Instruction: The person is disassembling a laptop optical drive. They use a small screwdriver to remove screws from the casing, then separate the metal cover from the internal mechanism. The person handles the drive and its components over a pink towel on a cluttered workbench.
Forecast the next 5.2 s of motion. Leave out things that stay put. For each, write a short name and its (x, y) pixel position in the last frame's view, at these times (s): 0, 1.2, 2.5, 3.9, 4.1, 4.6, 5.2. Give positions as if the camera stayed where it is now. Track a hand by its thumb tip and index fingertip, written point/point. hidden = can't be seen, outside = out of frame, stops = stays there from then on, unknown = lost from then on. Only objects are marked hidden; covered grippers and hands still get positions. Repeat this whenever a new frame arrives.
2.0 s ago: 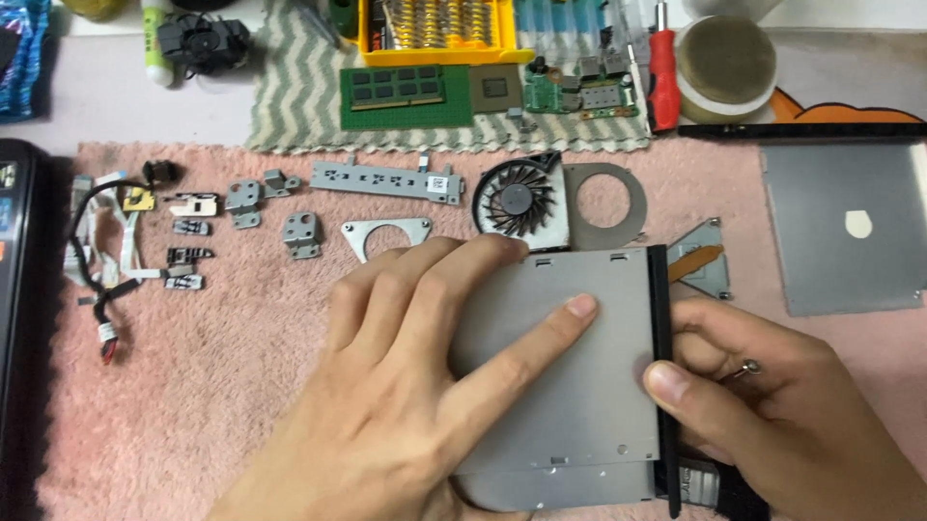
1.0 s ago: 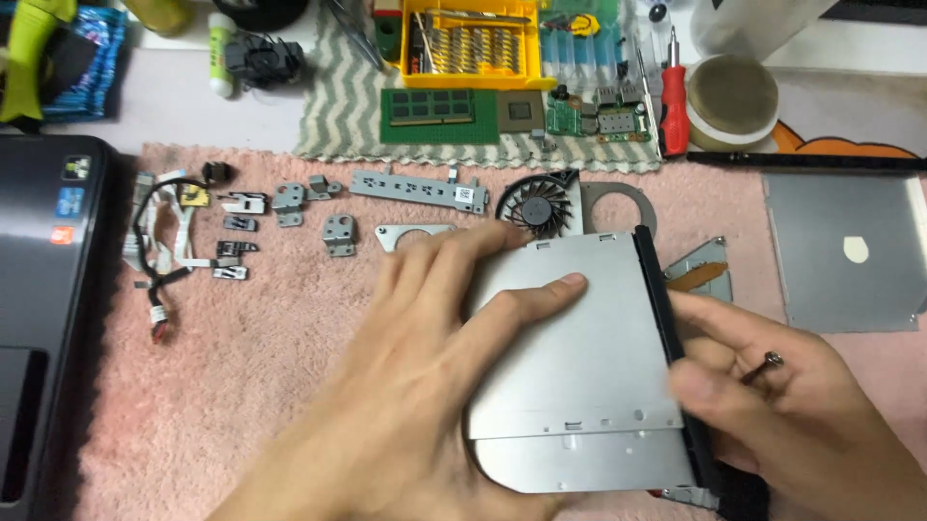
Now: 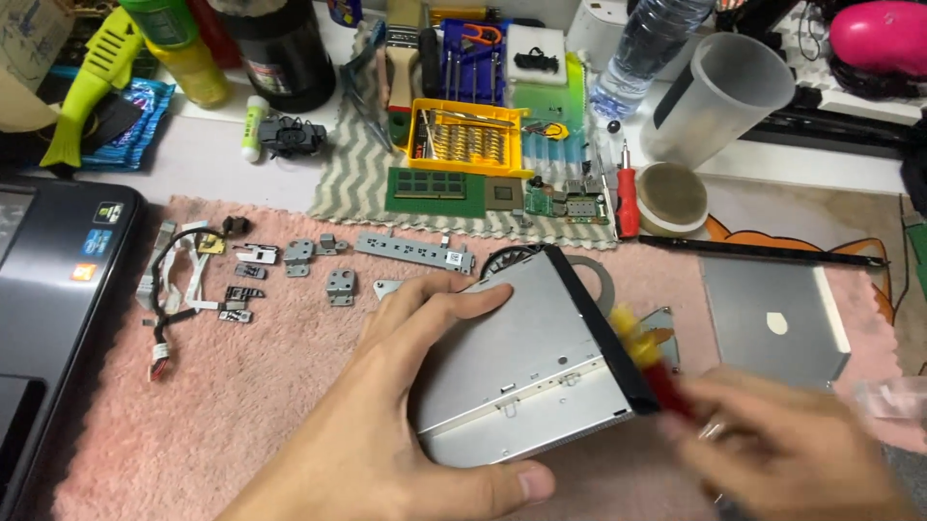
slim laptop optical drive: (521, 359) (565, 432) (582, 415) (623, 405) (622, 405) (638, 405) (614, 395)
red and gold paintbrush: (672, 397) (760, 351) stops
thin silver precision screwdriver: (713, 428) (742, 413) (729, 420) (781, 375) (777, 374) (809, 383) (795, 448)
left hand: (539, 485)/(514, 304) outside/(550, 354) outside/(521, 306) outside/(507, 315) outside/(508, 314) outside/(515, 313) (519, 404)/(513, 350)
right hand: (667, 435)/(651, 384) (692, 398)/(670, 360) (674, 408)/(658, 306) (708, 331)/(659, 245) (699, 325)/(652, 233) (754, 377)/(706, 286) (724, 422)/(750, 301)

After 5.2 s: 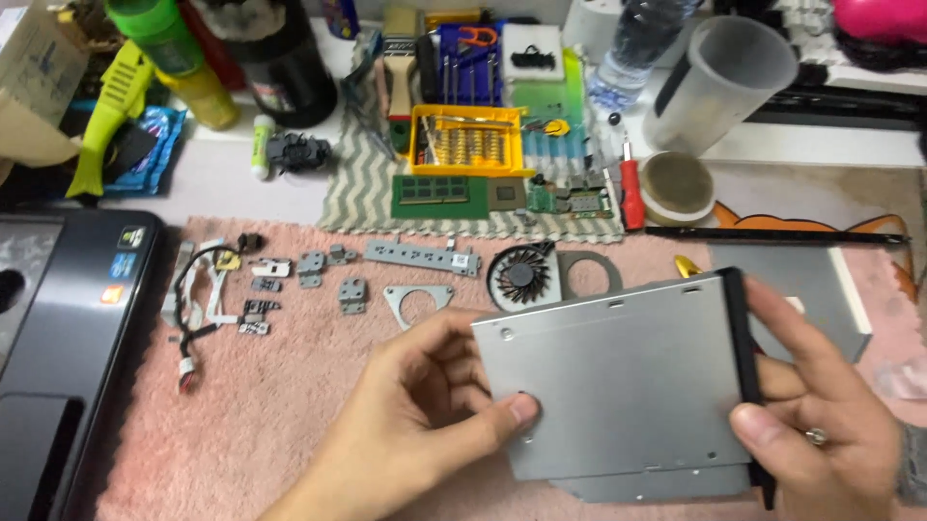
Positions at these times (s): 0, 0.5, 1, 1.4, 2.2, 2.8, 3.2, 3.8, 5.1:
slim laptop optical drive: (623, 391) (590, 404) (585, 416) (626, 435) (660, 415) (650, 440) (643, 443) (579, 434) (564, 486)
thin silver precision screwdriver: (811, 437) (779, 432) (797, 416) (799, 391) hidden hidden hidden hidden (738, 483)
left hand: (526, 404)/(518, 352) (473, 338)/(475, 369) (471, 336)/(445, 381) (494, 349)/(490, 414) (509, 362)/(499, 448) (544, 487)/(460, 464) (536, 498)/(430, 466) (478, 343)/(508, 368) (542, 421)/(525, 431)
right hand: (738, 413)/(759, 290) (718, 410)/(695, 300) (689, 386)/(644, 312) (652, 356)/(610, 265) (700, 336)/(652, 324) (686, 353)/(638, 347) (703, 417)/(660, 411) (596, 498)/(548, 477) (623, 445)/outside

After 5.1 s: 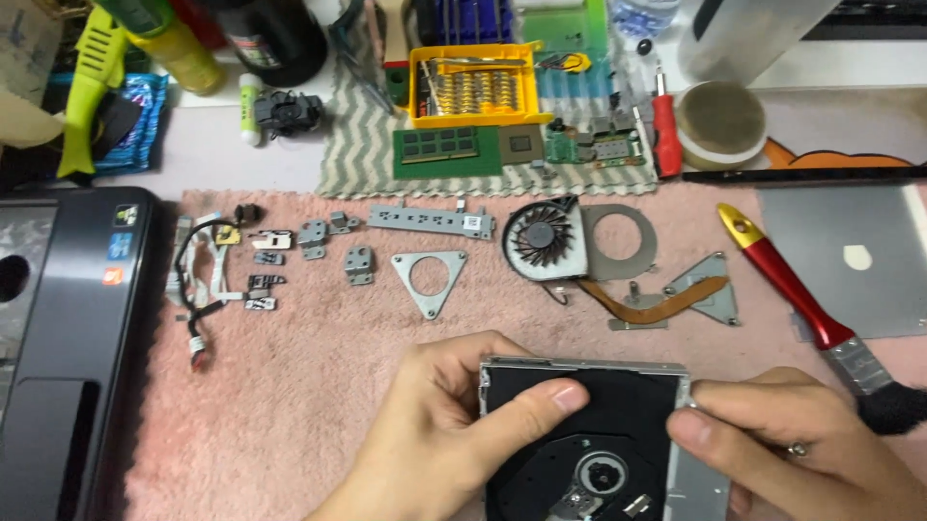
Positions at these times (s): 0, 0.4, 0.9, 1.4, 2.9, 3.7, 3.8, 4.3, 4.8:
slim laptop optical drive: (597, 456) (596, 456) (598, 454) (601, 446) (615, 444) (613, 450) (613, 451) (618, 421) (573, 377)
thin silver precision screwdriver: (792, 450) (798, 444) (797, 436) (801, 467) (825, 450) (829, 461) (829, 462) (818, 428) (762, 402)
left hand: (573, 392)/(553, 402) (576, 392)/(556, 399) (577, 389)/(554, 399) (588, 444)/(574, 417) (587, 405)/(586, 386) (579, 394)/(575, 404) (580, 394)/(577, 404) (599, 413)/(608, 338) (547, 363)/(537, 307)
right hand: (660, 410)/(712, 492) (669, 405)/(675, 471) (677, 402)/(681, 473) (696, 420)/(666, 409) (698, 401)/(767, 448) (700, 409)/(760, 462) (700, 409)/(755, 461) (699, 368)/(755, 460) (672, 385)/(674, 431)

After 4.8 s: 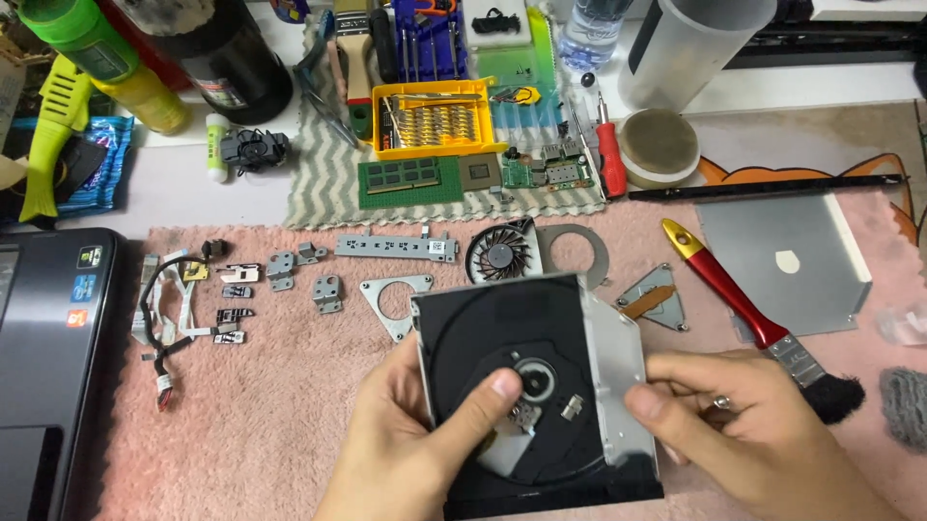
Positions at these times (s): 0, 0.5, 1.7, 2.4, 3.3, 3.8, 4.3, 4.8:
slim laptop optical drive: (533, 391) (510, 357) (561, 409) (502, 418) stops
thin silver precision screwdriver: (710, 402) (682, 409) (715, 321) (645, 366) (650, 379) stops
thin silver precision screwdriver: (587, 148) (587, 148) (587, 148) (587, 148) (587, 148) (573, 111) (628, 114) (662, 337)
left hand: (509, 379)/(500, 327) (479, 353)/(470, 313) (529, 395)/(526, 341) (475, 499)/(436, 437) (437, 453)/(439, 399) (481, 389)/(497, 350) (454, 487)/(472, 437) (504, 441)/(520, 424)
right hand: (629, 393)/(635, 436) (606, 421)/(661, 452) (697, 333)/(642, 315) (631, 385)/(599, 356) (644, 279)/(633, 273) (593, 117)/(613, 157) (611, 125)/(603, 119) (618, 352)/(588, 338)

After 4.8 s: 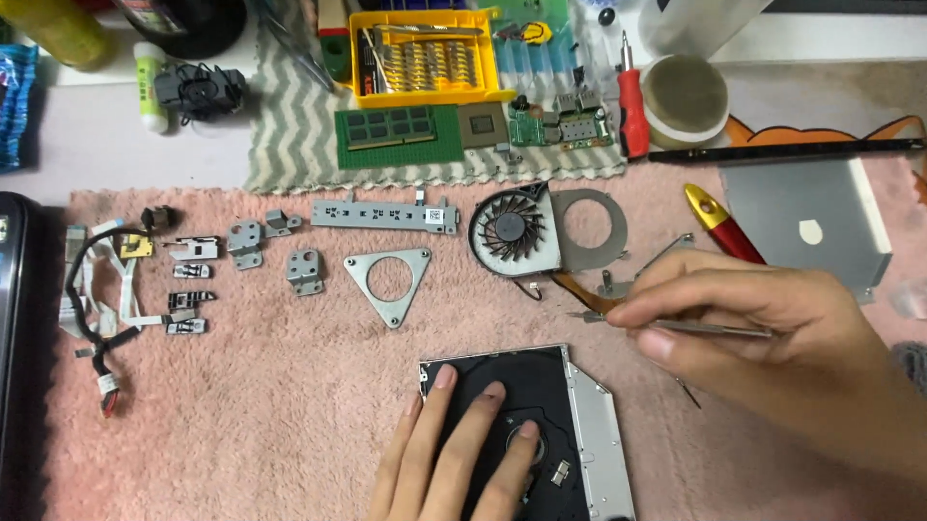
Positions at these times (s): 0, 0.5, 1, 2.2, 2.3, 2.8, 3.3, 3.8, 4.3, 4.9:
slim laptop optical drive: (521, 441) (521, 441) (521, 441) (521, 441) (521, 441) (521, 441) (521, 441) (521, 441) (521, 441) (500, 434)
thin silver precision screwdriver: (695, 327) (645, 351) (637, 359) (639, 391) (639, 371) (600, 301) (531, 370) (506, 337) (515, 315) (484, 297)
left hand: (520, 446)/(537, 426) (522, 449)/(533, 428) (525, 444)/(533, 432) (520, 445)/(536, 429) (524, 446)/(537, 432) (523, 447)/(536, 432) (522, 444)/(531, 441) (453, 460)/(450, 426) (454, 469)/(461, 419) (435, 493)/(459, 467)
right hand: (644, 343)/(610, 327) (597, 354)/(573, 337) (583, 364)/(564, 342) (600, 395)/(563, 360) (593, 361)/(565, 352) (559, 325)/(562, 342) (485, 366)/(471, 365) (454, 352)/(457, 355) (466, 345)/(466, 351) (447, 337)/(449, 355)

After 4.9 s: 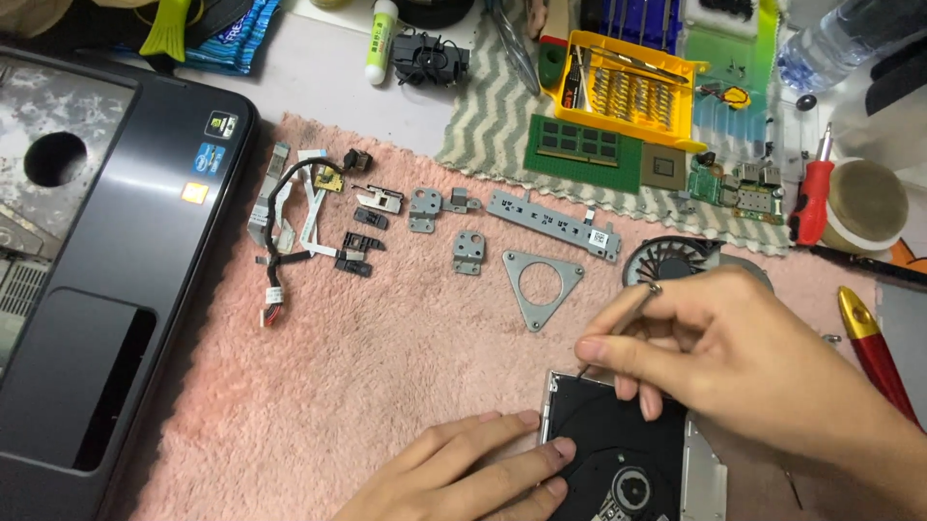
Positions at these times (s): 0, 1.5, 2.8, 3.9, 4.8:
slim laptop optical drive: (626, 466) (617, 482) (626, 509) (611, 509) (611, 509)
thin silver precision screwdriver: (618, 329) (614, 379) (627, 344) (618, 395) (653, 515)
left hand: (536, 500)/(573, 483) (525, 517)/(557, 493) outside/(559, 502) outside/(537, 462) outside/(531, 451)
right hand: (580, 355)/(573, 372) (587, 387)/(573, 389) (584, 371)/(588, 396) (563, 386)/(565, 396) (584, 511)/(593, 493)

